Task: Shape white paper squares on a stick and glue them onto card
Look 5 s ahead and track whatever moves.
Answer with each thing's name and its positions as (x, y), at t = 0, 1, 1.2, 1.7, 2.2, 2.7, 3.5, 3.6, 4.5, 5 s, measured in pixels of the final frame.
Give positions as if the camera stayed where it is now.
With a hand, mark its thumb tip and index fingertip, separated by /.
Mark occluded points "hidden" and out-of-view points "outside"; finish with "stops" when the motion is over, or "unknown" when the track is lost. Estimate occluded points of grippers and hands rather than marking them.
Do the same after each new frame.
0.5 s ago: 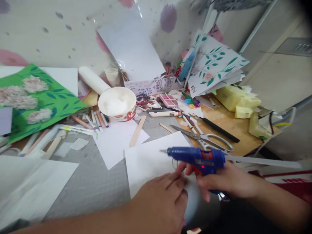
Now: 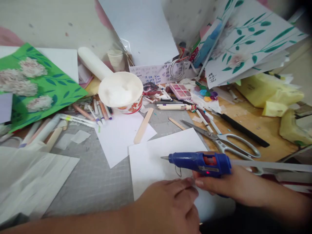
blue hot glue gun: (202, 163) (201, 162) (200, 162) (188, 159) (193, 155) (193, 156) (189, 159) (189, 159) (187, 157) (201, 151)
left hand: (203, 232)/(194, 209) (197, 212)/(198, 206) (186, 177)/(186, 177) (176, 166)/(180, 175) (175, 171)/(183, 183) (162, 148)/(163, 153) (177, 160)/(183, 167) (172, 154)/(177, 164) (180, 170)/(183, 180) (187, 203)/(201, 225)
right hand: (196, 182)/(198, 179) (195, 183)/(201, 184) (195, 185)/(198, 184) (176, 177)/(173, 171) (184, 176)/(187, 176) (185, 179)/(185, 176) (180, 179)/(184, 178) (180, 178)/(182, 177) (177, 179)/(178, 175) (190, 177)/(188, 173)

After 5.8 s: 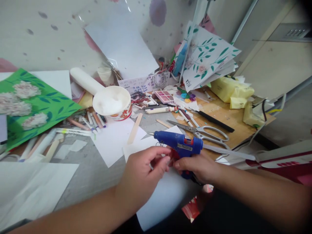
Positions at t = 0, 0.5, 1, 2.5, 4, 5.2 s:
blue hot glue gun: (181, 144) (173, 147) (171, 146) (172, 149) (172, 157) (172, 155)
left hand: (166, 159)/(171, 156) (159, 153)/(163, 157) (156, 150)/(160, 160) (159, 154)/(163, 160) (161, 155)/(163, 156) (159, 160)/(164, 162)
right hand: (174, 166)/(175, 164) (159, 167)/(168, 175) (159, 169)/(165, 172) (148, 184)/(162, 169) (164, 168)/(166, 163) (163, 166)/(166, 162)

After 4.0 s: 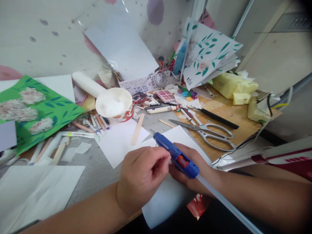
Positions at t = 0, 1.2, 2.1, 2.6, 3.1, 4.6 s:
blue hot glue gun: (176, 156) (176, 154) (174, 155) (174, 155) (174, 156) (191, 129)
left hand: (165, 155)/(168, 156) (164, 160)/(169, 162) (166, 160)/(174, 155) (165, 160)/(175, 155) (165, 162)/(173, 157) (190, 208)/(183, 169)
right hand: (168, 168)/(171, 163) (167, 166)/(170, 162) (167, 167)/(170, 163) (168, 168)/(170, 163) (169, 169)/(172, 165) (178, 138)/(177, 139)

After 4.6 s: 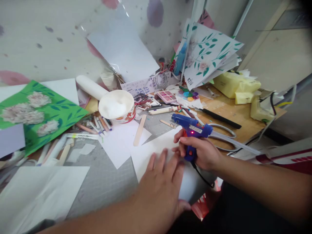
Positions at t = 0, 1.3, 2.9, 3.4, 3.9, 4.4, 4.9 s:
blue hot glue gun: (192, 129) (194, 130) (204, 171) (200, 164) (196, 158) (191, 151) (195, 141)
left hand: (193, 208)/(185, 169) (202, 218)/(196, 196) (189, 184)/(190, 182) (190, 186)/(192, 186) (190, 198)/(192, 198) (189, 197)/(190, 195) (173, 155)/(177, 163)
right hand: (180, 138)/(178, 140) (184, 143)/(182, 141) (192, 161)/(191, 168) unknown

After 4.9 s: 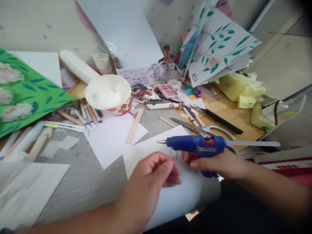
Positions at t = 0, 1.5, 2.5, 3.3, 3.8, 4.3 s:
blue hot glue gun: (199, 146) (192, 155) (190, 155) (191, 153) (191, 153) (188, 151)
left hand: (172, 161)/(176, 171) (167, 162)/(164, 165) (171, 167)/(168, 168) (173, 165)/(169, 168) (169, 164)/(166, 164) (166, 154)/(163, 158)
right hand: (190, 167)/(187, 162) (180, 168)/(181, 168) (178, 168)/(180, 167) (178, 166)/(180, 163) (179, 167)/(181, 164) (178, 163)/(180, 162)

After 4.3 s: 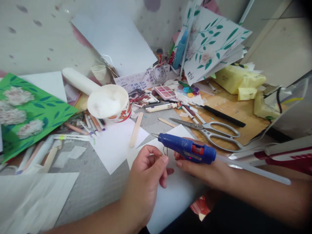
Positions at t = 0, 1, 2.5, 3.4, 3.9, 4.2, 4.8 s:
blue hot glue gun: (188, 149) (181, 149) (184, 145) (188, 141) stops
left hand: (167, 154)/(164, 158) (165, 157)/(163, 159) (165, 151)/(165, 154) (167, 156)/(169, 155) (167, 154)/(164, 151) (165, 152)/(162, 150) (165, 151)/(165, 156)
right hand: (180, 162)/(181, 161) (172, 162)/(173, 157) (172, 159)/(176, 161) (177, 158)/(178, 159) (176, 155)/(178, 158) (174, 157)/(178, 163) (178, 159)/(177, 160)

